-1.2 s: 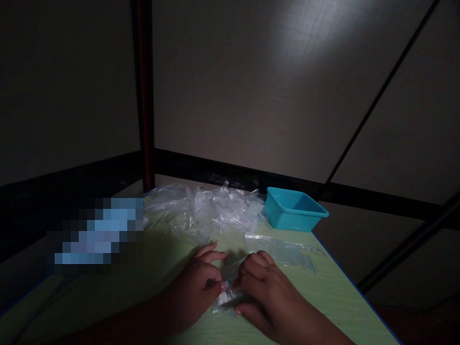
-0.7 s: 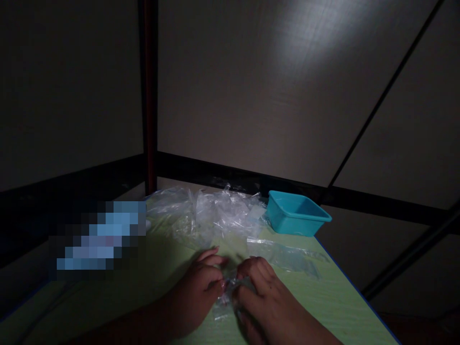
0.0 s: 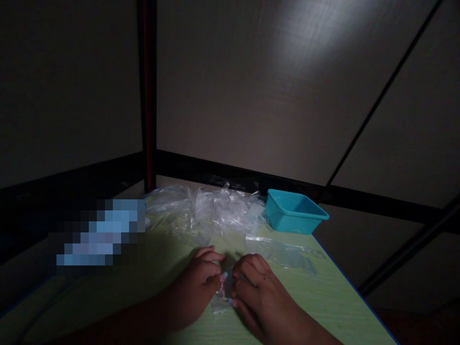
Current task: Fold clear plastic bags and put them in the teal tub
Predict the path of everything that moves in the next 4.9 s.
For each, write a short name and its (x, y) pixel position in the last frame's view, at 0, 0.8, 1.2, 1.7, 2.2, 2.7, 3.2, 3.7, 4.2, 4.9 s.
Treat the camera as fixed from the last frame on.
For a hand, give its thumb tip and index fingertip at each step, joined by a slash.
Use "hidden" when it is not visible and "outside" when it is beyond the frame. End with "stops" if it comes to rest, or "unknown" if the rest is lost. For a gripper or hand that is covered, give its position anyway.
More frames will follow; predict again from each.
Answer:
clear plastic bag: (226, 287) (228, 292) (228, 292) (232, 281) (235, 283) (230, 285) (227, 286) (226, 280) (233, 279) (232, 288)
left hand: (220, 276)/(221, 289) (212, 297)/(231, 289) (222, 280)/(238, 284) (221, 293)/(229, 299) (219, 297)/(223, 303) (216, 291)/(219, 295) (215, 292)/(217, 294) (220, 315)/(237, 304) (219, 344)/(243, 290) outside/(248, 324)
right hand: (234, 301)/(229, 296) (236, 293)/(234, 296) (240, 282)/(237, 285) (250, 269)/(245, 272) (249, 279)/(247, 280) (243, 297)/(243, 291) (239, 297)/(238, 292) (241, 295)/(237, 289) (246, 274)/(237, 255) (249, 277)/(241, 246)

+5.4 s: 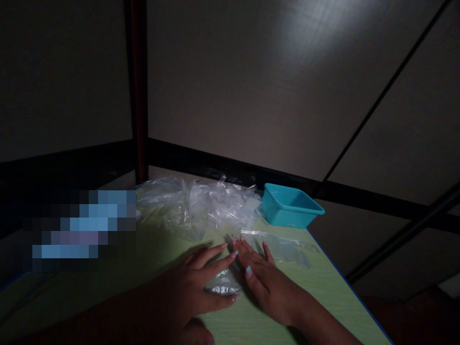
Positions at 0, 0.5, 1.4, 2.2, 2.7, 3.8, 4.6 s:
left hand: outside/(238, 300) outside/(236, 283) outside/(241, 300) (211, 303)/(220, 293) (209, 294)/(214, 293) (209, 297)/(215, 297) (210, 274)/(215, 277)
right hand: (243, 274)/(235, 243) (237, 284)/(230, 247) (228, 322)/(223, 259) (234, 315)/(233, 244) (234, 305)/(226, 258) (235, 293)/(231, 292) (234, 292)/(232, 287)

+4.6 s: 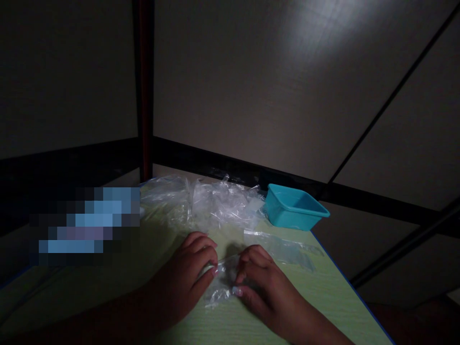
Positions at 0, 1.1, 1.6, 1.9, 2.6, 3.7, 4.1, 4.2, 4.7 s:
clear plastic bag: (226, 279) (232, 283) (239, 274) (236, 273) (238, 274) (237, 270) (237, 275) (237, 275) (238, 272)
left hand: (212, 273)/(218, 277) outside/(253, 291) outside/(246, 293) outside/(251, 314) outside/(244, 290) outside/(253, 320) outside/(245, 316) outside/(244, 306) outside/(242, 296)
right hand: (237, 293)/(235, 288) (243, 282)/(233, 247) (259, 252)/(257, 256) (257, 258)/(259, 265) (255, 258)/(259, 265) (248, 260)/(250, 248) stops

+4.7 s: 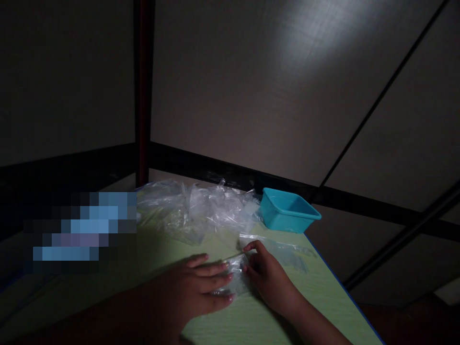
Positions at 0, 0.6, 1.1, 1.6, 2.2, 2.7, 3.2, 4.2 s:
right hand: (245, 266)/(246, 253) (248, 263)/(248, 250) (243, 262)/(244, 242) (238, 275)/(235, 264) (244, 270)/(239, 267) (243, 270)/(240, 270) (242, 262)/(251, 268) (229, 302)/(221, 258)

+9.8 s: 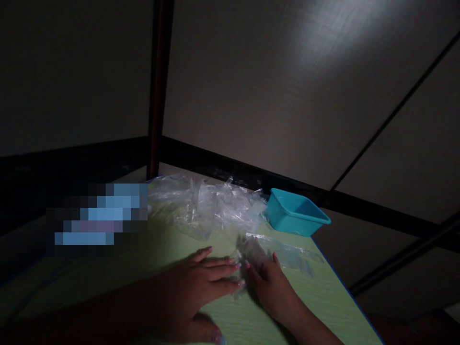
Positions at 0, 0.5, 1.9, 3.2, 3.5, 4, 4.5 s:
clear plastic bag: (245, 262) (246, 263) (237, 273) (248, 266) (247, 270) stops
left hand: outside/(246, 284) outside/(244, 283) (223, 294)/(233, 281) (221, 334)/(246, 284) outside/(251, 298) (217, 343)/(245, 296) (219, 340)/(246, 292)
right hand: (247, 264)/(241, 247) (259, 273)/(249, 240) (257, 282)/(232, 246) (264, 249)/(261, 241) (264, 255)/(260, 246) (258, 259)/(257, 252) (264, 261)/(257, 252)

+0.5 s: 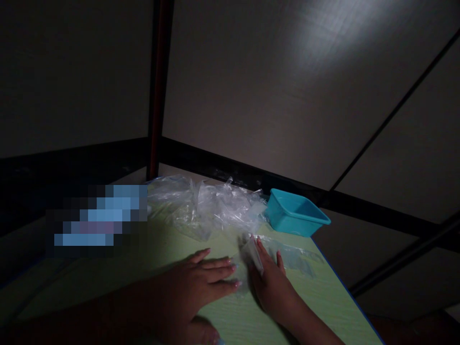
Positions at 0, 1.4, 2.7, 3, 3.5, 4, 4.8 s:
clear plastic bag: (246, 264) (237, 274) (248, 267) (247, 270) stops
left hand: outside/(244, 284) (223, 295)/(233, 282) (221, 335)/(246, 285) outside/(251, 299) (218, 344)/(245, 297) (219, 341)/(246, 293) (223, 318)/(252, 294)
right hand: (260, 274)/(249, 241) (257, 283)/(232, 247) (264, 250)/(262, 242) (264, 256)/(260, 246) (258, 260)/(257, 253) (264, 262)/(257, 252) (259, 258)/(257, 253)

